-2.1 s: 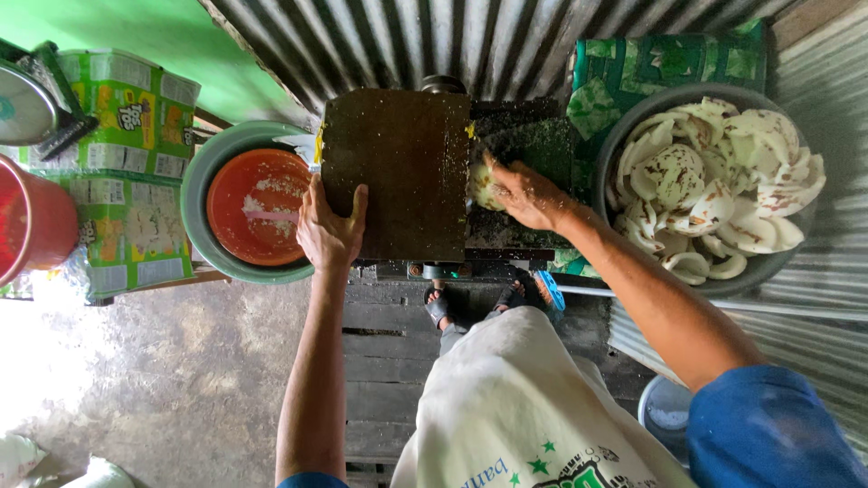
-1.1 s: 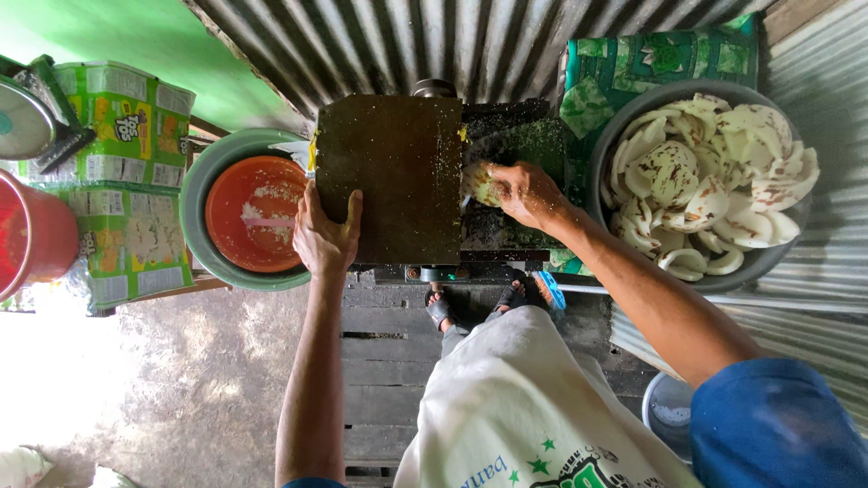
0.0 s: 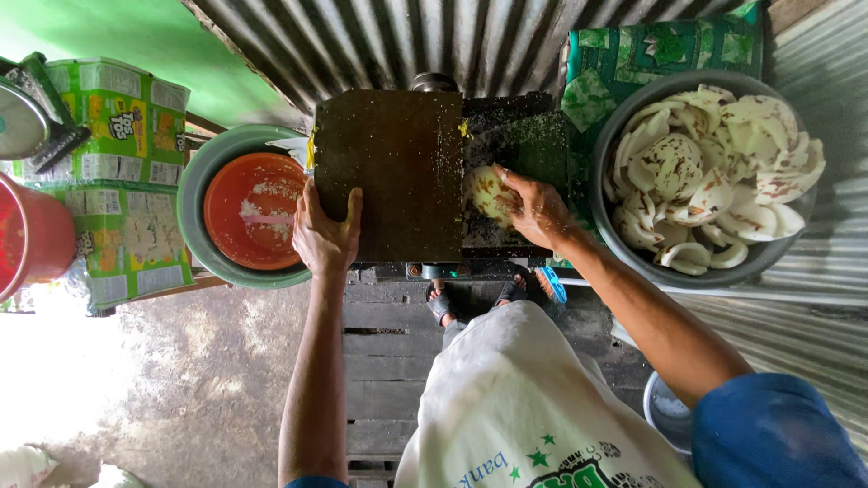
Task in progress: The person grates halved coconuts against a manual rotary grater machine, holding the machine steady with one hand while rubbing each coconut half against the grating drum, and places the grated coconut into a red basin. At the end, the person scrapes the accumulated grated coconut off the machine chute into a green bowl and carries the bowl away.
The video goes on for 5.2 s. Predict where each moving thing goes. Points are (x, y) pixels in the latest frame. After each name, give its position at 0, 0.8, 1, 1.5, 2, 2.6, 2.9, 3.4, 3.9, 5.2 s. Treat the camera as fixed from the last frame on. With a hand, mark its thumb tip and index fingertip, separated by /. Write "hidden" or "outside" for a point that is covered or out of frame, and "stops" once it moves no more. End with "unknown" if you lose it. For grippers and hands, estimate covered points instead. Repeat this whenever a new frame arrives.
peeled coconut piece: (491, 192) (488, 198) (488, 201) (484, 209) (497, 181) (485, 178) (483, 181) (482, 185) (487, 192) (487, 208)
right hand: (510, 207)/(499, 167) (500, 212)/(495, 175) (500, 217)/(493, 182) (499, 225)/(489, 188) (512, 193)/(498, 158) (500, 186)/(493, 158) (495, 190)/(488, 171) (490, 194)/(489, 171) (495, 207)/(493, 174) (491, 213)/(482, 195)

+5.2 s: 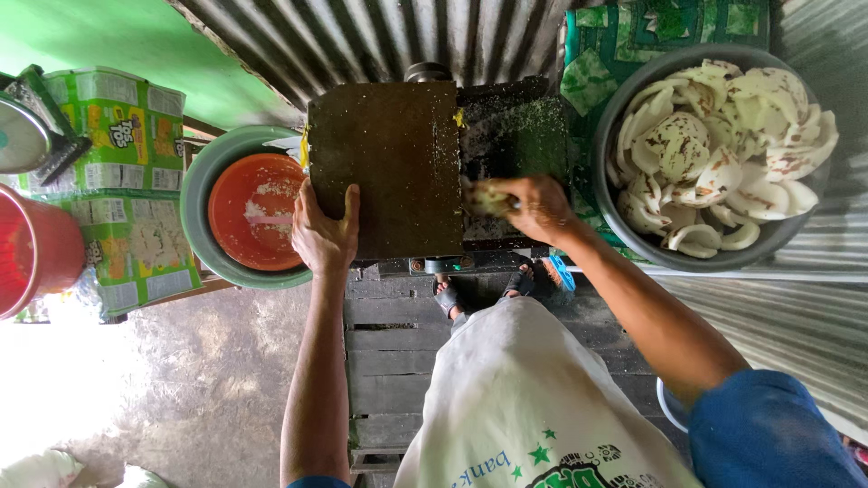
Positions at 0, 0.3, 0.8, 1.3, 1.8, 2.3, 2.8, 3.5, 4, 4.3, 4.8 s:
peeled coconut piece: (487, 199) (527, 141) (487, 151) (482, 154) (483, 209) (482, 172) (476, 171) (482, 169) stops
right hand: (492, 204)/(482, 186) (549, 148)/(535, 125) (506, 153)/(489, 141) (490, 155)/(481, 144) (507, 216)/(482, 195) (494, 173)/(492, 171) (497, 180)/(500, 179) (509, 178)/(503, 166) (514, 168)/(512, 173) (509, 169)/(495, 158) (494, 181)/(497, 165)

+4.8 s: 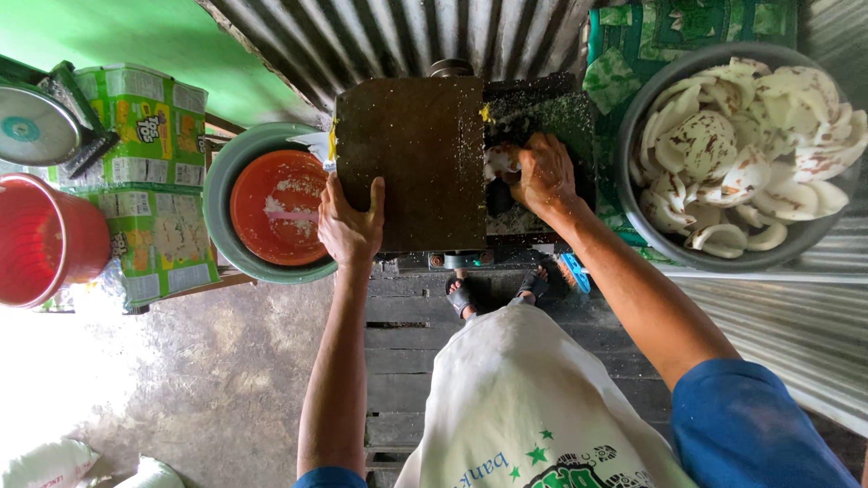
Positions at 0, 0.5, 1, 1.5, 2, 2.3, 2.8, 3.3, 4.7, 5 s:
right hand: (516, 177)/(518, 161) (540, 171)/(521, 148) (519, 181)/(518, 170) (507, 179)/(510, 163) (499, 175)/(507, 164) (503, 170)/(505, 158) (497, 171)/(501, 165) (496, 172)/(497, 167) (572, 162)/(574, 156) (723, 221)/(714, 199)

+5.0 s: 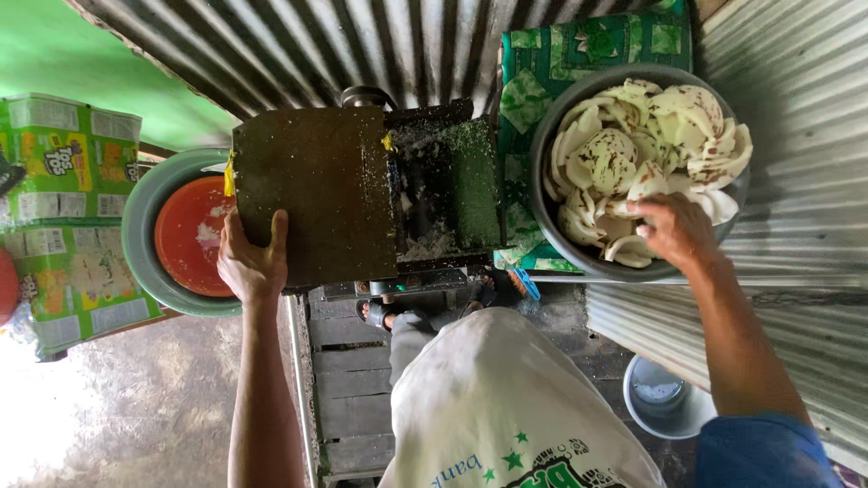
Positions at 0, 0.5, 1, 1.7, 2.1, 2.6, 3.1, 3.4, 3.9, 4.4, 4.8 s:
large brown-flecked coconut piece: (646, 187) (643, 185) (649, 184) (535, 158) (437, 185) (432, 190) (423, 193) (426, 193) (427, 225) (427, 190) (423, 191)
right hand: (639, 229)/(629, 208) (616, 188)/(642, 176) (686, 148)/(683, 141) (578, 128)/(559, 119) (446, 185)/(443, 150) (447, 190)/(449, 160) (439, 191)/(435, 175) (440, 187)/(434, 153) (435, 224)/(438, 209) (441, 189)/(436, 160) (439, 191)/(446, 178)

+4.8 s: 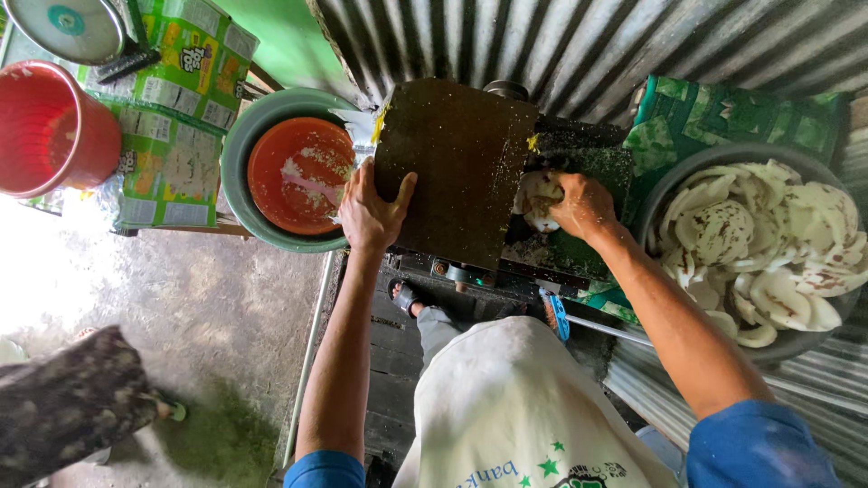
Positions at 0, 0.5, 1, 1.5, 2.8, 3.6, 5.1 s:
right hand: (546, 203)/(556, 193) (551, 212)/(561, 176) (543, 218)/(551, 203) (546, 217)/(547, 204) (552, 206)/(550, 196) (547, 195)/(547, 177) (539, 216)/(549, 202)

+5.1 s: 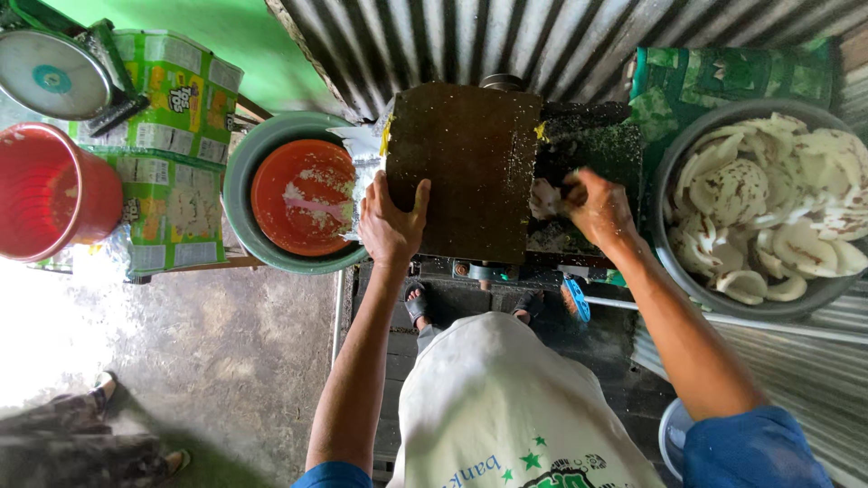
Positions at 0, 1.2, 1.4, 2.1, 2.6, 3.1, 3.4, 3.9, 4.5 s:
curved white coconut piece: (742, 285) (742, 285) (742, 285) (742, 285) (742, 285) (742, 285) (740, 283) (738, 281) (719, 187)
right hand: (554, 202)/(562, 187) (559, 188)/(548, 179) (554, 190)/(549, 182) (550, 190)/(542, 186) (544, 187)/(540, 185) (545, 181)/(542, 180) (710, 191)/(716, 188) (742, 276)/(743, 260) (721, 199)/(718, 176)

